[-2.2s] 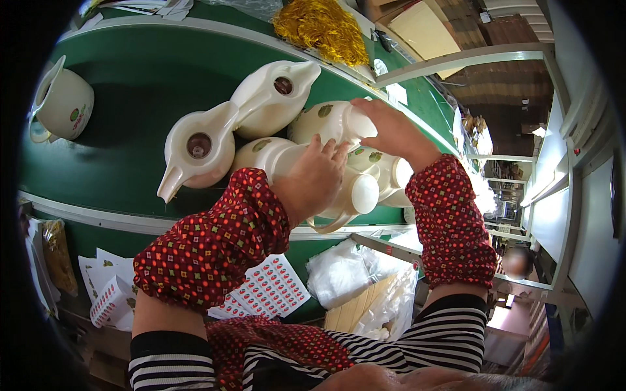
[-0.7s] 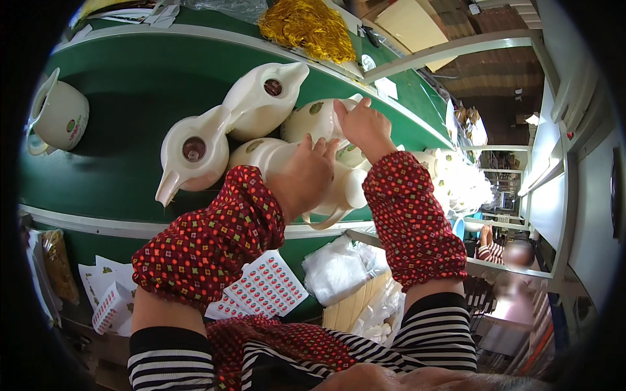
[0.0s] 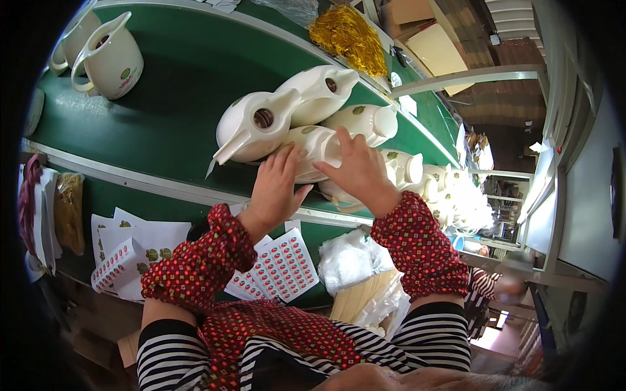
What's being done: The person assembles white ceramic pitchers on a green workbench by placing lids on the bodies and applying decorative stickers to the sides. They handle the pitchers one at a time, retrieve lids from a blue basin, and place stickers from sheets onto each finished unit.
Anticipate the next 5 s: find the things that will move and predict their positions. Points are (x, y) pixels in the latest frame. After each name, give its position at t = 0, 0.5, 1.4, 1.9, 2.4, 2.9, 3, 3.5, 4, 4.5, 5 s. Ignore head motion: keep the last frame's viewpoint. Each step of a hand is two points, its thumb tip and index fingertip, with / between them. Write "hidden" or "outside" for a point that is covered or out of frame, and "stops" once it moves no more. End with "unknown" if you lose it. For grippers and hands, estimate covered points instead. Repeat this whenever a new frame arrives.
white screw lid: (335, 149) (337, 152) (338, 152) (338, 151) (328, 146) (347, 133) stops
left hand: (305, 186)/(301, 149) (302, 177)/(305, 150) (307, 177)/(308, 151) (306, 177)/(308, 150) (306, 174)/(307, 152) (293, 188)/(296, 160) (307, 230)/(318, 212) (357, 333)/(369, 330) (346, 317)/(357, 308) (343, 324)/(350, 316) (347, 353)/(345, 343)
right hand: (321, 166)/(338, 128) (346, 167)/(317, 150) (335, 174)/(337, 132) (334, 171)/(338, 130) (321, 143)/(342, 138) (331, 289)/(343, 278) (353, 329)/(357, 325) (305, 328)/(302, 324) (352, 317)/(364, 315) (352, 316)/(361, 310) (368, 331)/(363, 326)

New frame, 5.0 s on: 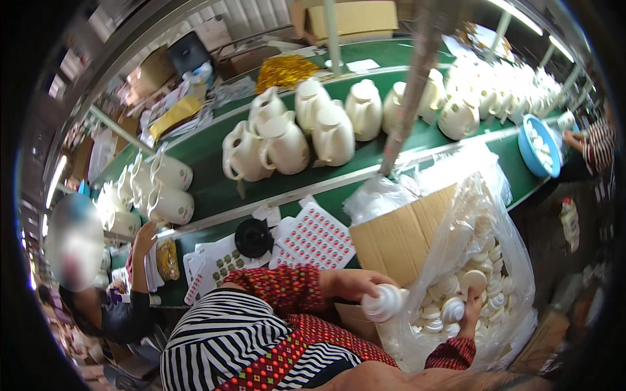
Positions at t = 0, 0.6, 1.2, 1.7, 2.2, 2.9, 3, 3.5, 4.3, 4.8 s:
white screw lid: (473, 283) (245, 154) (222, 134) stops
white screw lid: (453, 310) (278, 188) (285, 105) (282, 93) (283, 95) (281, 97) (282, 97) (284, 97) (266, 100) (269, 98)
white screw lid: (379, 304) (202, 278) (225, 264) (229, 264) (216, 243) hidden hidden hidden hidden (212, 239)
white screw lid: (395, 297) (228, 280) (251, 265) (259, 261) (228, 232) hidden hidden hidden hidden (221, 225)
left hand: (377, 298)/(400, 296) (208, 276)/(235, 277) (241, 256)/(255, 255) (247, 252)/(261, 248) (223, 232)/(224, 225) (264, 131)/(258, 117) (271, 132)/(265, 119) (276, 133)/(270, 132) (247, 120)/(243, 110) (262, 163)/(245, 148)
right hand: (469, 286)/(467, 284) (259, 153)/(271, 168) (264, 87)/(280, 95) (273, 102)/(272, 88) (289, 103)/(271, 91) (286, 100)/(270, 88) (283, 101)/(271, 88) (285, 107)/(276, 89) (253, 110)/(266, 95) (258, 138)/(243, 135)

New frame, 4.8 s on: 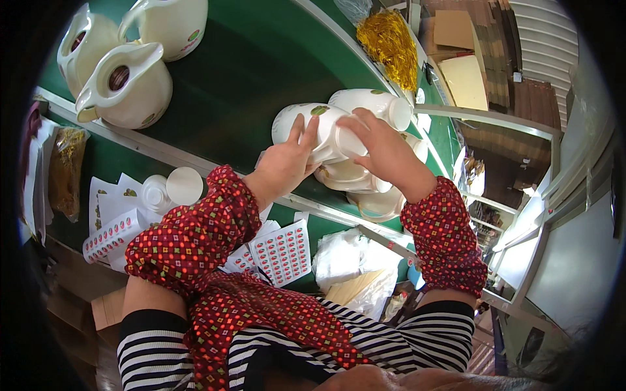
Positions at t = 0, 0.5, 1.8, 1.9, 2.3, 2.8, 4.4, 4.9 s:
white screw lid: (155, 193) (155, 193) (155, 193) (155, 193) (155, 193) (160, 188) (87, 36) (87, 36)
white screw lid: (184, 186) (184, 186) (184, 186) (184, 186) (184, 186) (161, 163) (155, 69) (149, 71)
white pitcher with tag: (129, 86) (129, 86) (129, 86) (129, 86) (129, 86) (129, 86) (154, 89) (160, 87)
left hand: (313, 163)/(313, 119) (311, 163)/(314, 119) (317, 164)/(317, 119) (318, 161)/(315, 118) (236, 210)/(221, 166) (166, 198)/(154, 169) (147, 120)/(121, 81) (153, 118)/(122, 80)
right hand: (353, 154)/(342, 122) (350, 159)/(355, 117) (337, 133)/(366, 117) (337, 122)/(372, 119) (270, 159)/(278, 119) (158, 185)/(165, 129) (172, 91)/(144, 52) (143, 88)/(163, 44)

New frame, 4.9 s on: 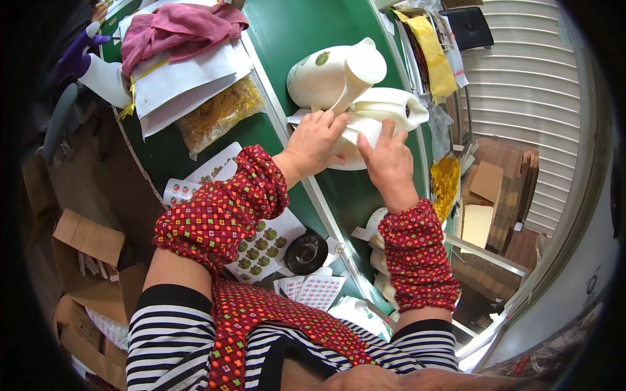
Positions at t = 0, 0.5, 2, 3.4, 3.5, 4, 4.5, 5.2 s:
white screw lid: (366, 65) (369, 63) (369, 67) hidden hidden hidden (382, 89) (382, 89)
white screw lid: (377, 139) (388, 164) stops
white screw lid: hidden hidden hidden hidden hidden hidden (332, 365) (387, 226)
white pitcher with tag: (354, 143) (360, 163) stops
left hand: (340, 158)/(349, 118) (351, 110)/(338, 95) (348, 115)/(337, 111) (308, 68)/(305, 58) (305, 71)/(295, 63) (173, 203)/(178, 192) (216, 281)/(210, 271) (380, 222)/(386, 204)
right hand: (357, 139)/(386, 128) (344, 66)/(374, 49) (350, 79)/(366, 56) (342, 303)/(351, 300) (336, 343)/(340, 343) (292, 349)/(300, 351) (327, 362)/(336, 367) (375, 255)/(423, 206)

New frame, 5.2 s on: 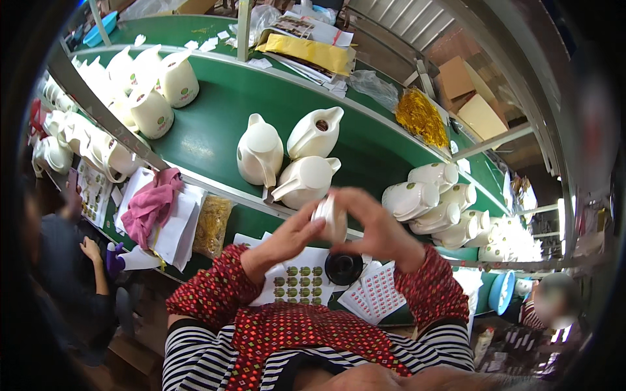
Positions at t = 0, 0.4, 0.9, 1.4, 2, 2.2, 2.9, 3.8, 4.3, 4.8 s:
white screw lid: (331, 219) (327, 121) (330, 120) (333, 123) (333, 124) (333, 125) hidden hidden (346, 131) (346, 131)
white pitcher with tag: (314, 135) (314, 135) (316, 135) (318, 135) (317, 136) (316, 136) (330, 146) stops
curled sheet of red stickers: (264, 264) (264, 264) (264, 264) (264, 264) (264, 264) (264, 264) (264, 264) (264, 269) (320, 311) (343, 320)
left hand: (324, 220)/(329, 202) (315, 156)/(312, 139) (321, 156)/(314, 139) (323, 157)/(316, 139) (323, 159)/(316, 141) (324, 159)/(317, 138) (326, 153)/(313, 136) (247, 287)/(246, 277) (307, 315)/(308, 295) (327, 316)/(325, 303)
right hand: (335, 244)/(333, 189) (336, 137)/(319, 107) (335, 139)/(318, 104) (329, 135)/(328, 104) (330, 137)/(327, 110) (333, 139)/(323, 111) (323, 126)/(332, 105) (295, 298)/(296, 284) (336, 309)/(337, 301) (358, 311)/(362, 307)

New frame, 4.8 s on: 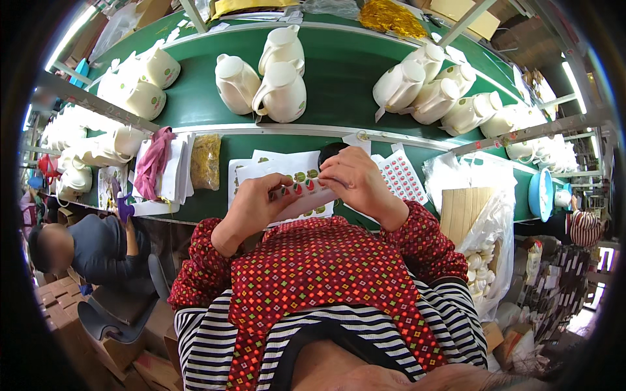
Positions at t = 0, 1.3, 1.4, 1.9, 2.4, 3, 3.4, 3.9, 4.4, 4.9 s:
white screw lid: (281, 75) (281, 75) (281, 75) (303, 69) (287, 124) (278, 130) (276, 132) (278, 128) (324, 80) (367, 63)
white pitcher with tag: (283, 94) (283, 94) (283, 94) (294, 96) (298, 171) (290, 179) (289, 179) (293, 178) (321, 120) (358, 74)
curled sheet of red stickers: (301, 194) (289, 181) (285, 179) (273, 146) hidden hidden hidden hidden hidden hidden
small red oval sticker: hidden (314, 167) (323, 163) (338, 131) (321, 179) (293, 199) (292, 203) (301, 209) hidden hidden
small red oval sticker: hidden (314, 134) (326, 129) (351, 93) (322, 124) (295, 131) (292, 133) (309, 122) (384, 122) (381, 142)
left hand: (294, 198)/(291, 186) (275, 186)/(272, 178) (270, 173)/(265, 159) (291, 100)/(282, 105) (287, 124)/(288, 124) (288, 126)/(284, 133) (286, 127)/(281, 135) (289, 130)/(295, 129) (337, 104)/(341, 107) (362, 94)/(360, 92)
right hand: (325, 187)/(327, 180) (320, 166)/(321, 156) (328, 162)/(330, 155) (347, 134)/(355, 94) (329, 176)/(327, 132) (302, 198)/(300, 134) (302, 200)/(295, 137) (301, 199)/(312, 130) (352, 186)/(383, 135) (374, 170)/(383, 147)

